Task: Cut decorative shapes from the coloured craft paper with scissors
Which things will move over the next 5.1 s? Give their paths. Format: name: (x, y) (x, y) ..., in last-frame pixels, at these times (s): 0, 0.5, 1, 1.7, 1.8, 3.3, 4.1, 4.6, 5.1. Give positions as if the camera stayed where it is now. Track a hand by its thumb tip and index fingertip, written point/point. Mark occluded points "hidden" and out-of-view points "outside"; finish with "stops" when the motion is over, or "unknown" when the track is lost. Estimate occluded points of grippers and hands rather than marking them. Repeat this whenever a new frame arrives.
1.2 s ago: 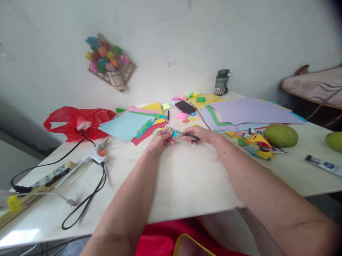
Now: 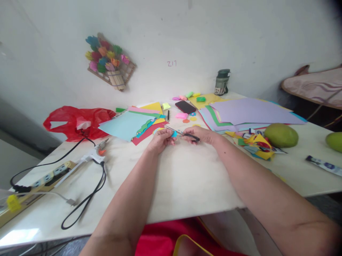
black-handled scissors: (184, 134) (184, 134) (183, 134) (184, 132) (185, 128) (188, 120) (186, 121) (189, 119) (185, 123)
right hand: (182, 139)/(184, 140) (182, 139)/(183, 140) (182, 139)/(182, 140) (183, 137)/(184, 138) (183, 136)/(184, 132) (182, 126)/(185, 122) (182, 130)/(182, 124) (182, 127)/(186, 122) (183, 131)/(183, 124)

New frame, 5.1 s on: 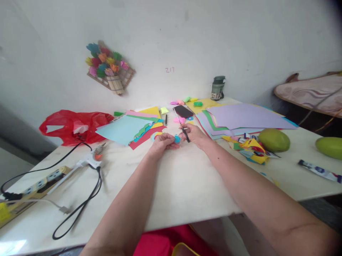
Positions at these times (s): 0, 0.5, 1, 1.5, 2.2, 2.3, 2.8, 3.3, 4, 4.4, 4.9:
black-handled scissors: (182, 127) (182, 127) (182, 127) (181, 129) (181, 130) (181, 131) (179, 135) stops
small blue paper flower: (177, 139) (175, 137) (175, 139) (176, 139) (171, 134) (170, 133) (168, 133) stops
left hand: (176, 139)/(173, 138) (177, 138)/(174, 138) (176, 140)/(173, 140) (177, 141)/(174, 140) (173, 136)/(170, 137) (172, 134)/(169, 136) (170, 134)/(167, 136) stops
right hand: (180, 136)/(180, 129) (180, 136)/(180, 128) (178, 135)/(180, 129) (179, 139)/(178, 131) (178, 138)/(179, 134) (178, 138)/(180, 137) (178, 138)/(181, 143) (177, 140)/(180, 144) stops

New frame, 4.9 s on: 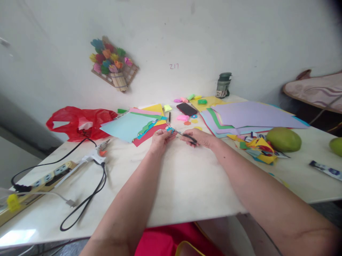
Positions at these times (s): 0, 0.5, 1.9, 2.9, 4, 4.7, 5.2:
black-handled scissors: (183, 134) (183, 134) (184, 133) (184, 126) (187, 127) (184, 133) (184, 133)
small blue paper flower: (170, 129) (170, 129) (174, 133) (180, 137) (174, 129) stops
left hand: (172, 131)/(169, 133) (172, 131)/(168, 133) (175, 134)/(171, 135) (181, 139)/(178, 138) (176, 131)/(174, 132) (173, 131)/(171, 133) (173, 131)/(170, 132)
right hand: (181, 139)/(187, 141) (181, 141)/(186, 141) (182, 138)/(186, 140) (184, 136)/(182, 128) (182, 135)/(185, 131) (181, 137)/(186, 141) (180, 138)/(185, 141)

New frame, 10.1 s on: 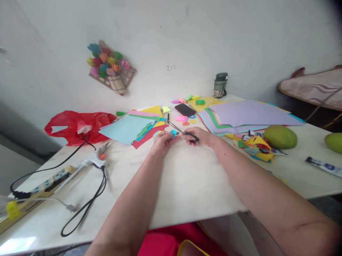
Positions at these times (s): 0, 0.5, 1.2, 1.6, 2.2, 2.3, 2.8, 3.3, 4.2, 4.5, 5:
black-handled scissors: (184, 133) (185, 125) (187, 122) (186, 123) (183, 129) (182, 130) (181, 133) stops
small blue paper flower: (174, 133) (179, 137) (178, 135) (178, 135) (171, 128) stops
left hand: (174, 134)/(171, 135) (179, 139)/(176, 138) (175, 133)/(176, 134) (177, 134)/(176, 135) (172, 130)/(171, 130) (171, 129)/(170, 130) stops
right hand: (182, 137)/(183, 138) (182, 135)/(182, 127) (182, 133)/(184, 125) (181, 134)/(183, 127) (180, 133)/(184, 136) (180, 133)/(183, 137) (179, 135)/(182, 140) stops

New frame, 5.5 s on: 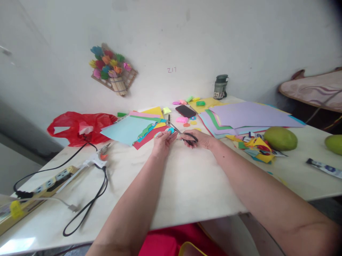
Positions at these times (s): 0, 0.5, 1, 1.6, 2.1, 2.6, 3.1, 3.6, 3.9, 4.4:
black-handled scissors: (182, 134) (185, 135) (185, 135) (186, 135) (188, 129) (191, 124) (193, 120) (195, 118) (199, 116) (199, 115)
small blue paper flower: (172, 131) (175, 133) (175, 133) (176, 135) (177, 133) (188, 143) (188, 143) (190, 144) (197, 144) (197, 144)
left hand: (171, 131)/(169, 133) (174, 134)/(170, 136) (175, 135)/(170, 136) (175, 136)/(170, 136) (176, 135)/(173, 135) (178, 138)/(178, 134) (166, 132)/(164, 130) (191, 150)/(192, 144) (194, 150)/(194, 137) (199, 160)/(199, 145)
right hand: (181, 137)/(183, 141) (183, 139)/(187, 142) (184, 138)/(185, 142) (184, 138)/(184, 143) (184, 133)/(187, 135) (188, 128)/(190, 126) (193, 124)/(192, 120) (196, 123)/(195, 119) (198, 121)/(198, 117) (199, 120)/(199, 117)

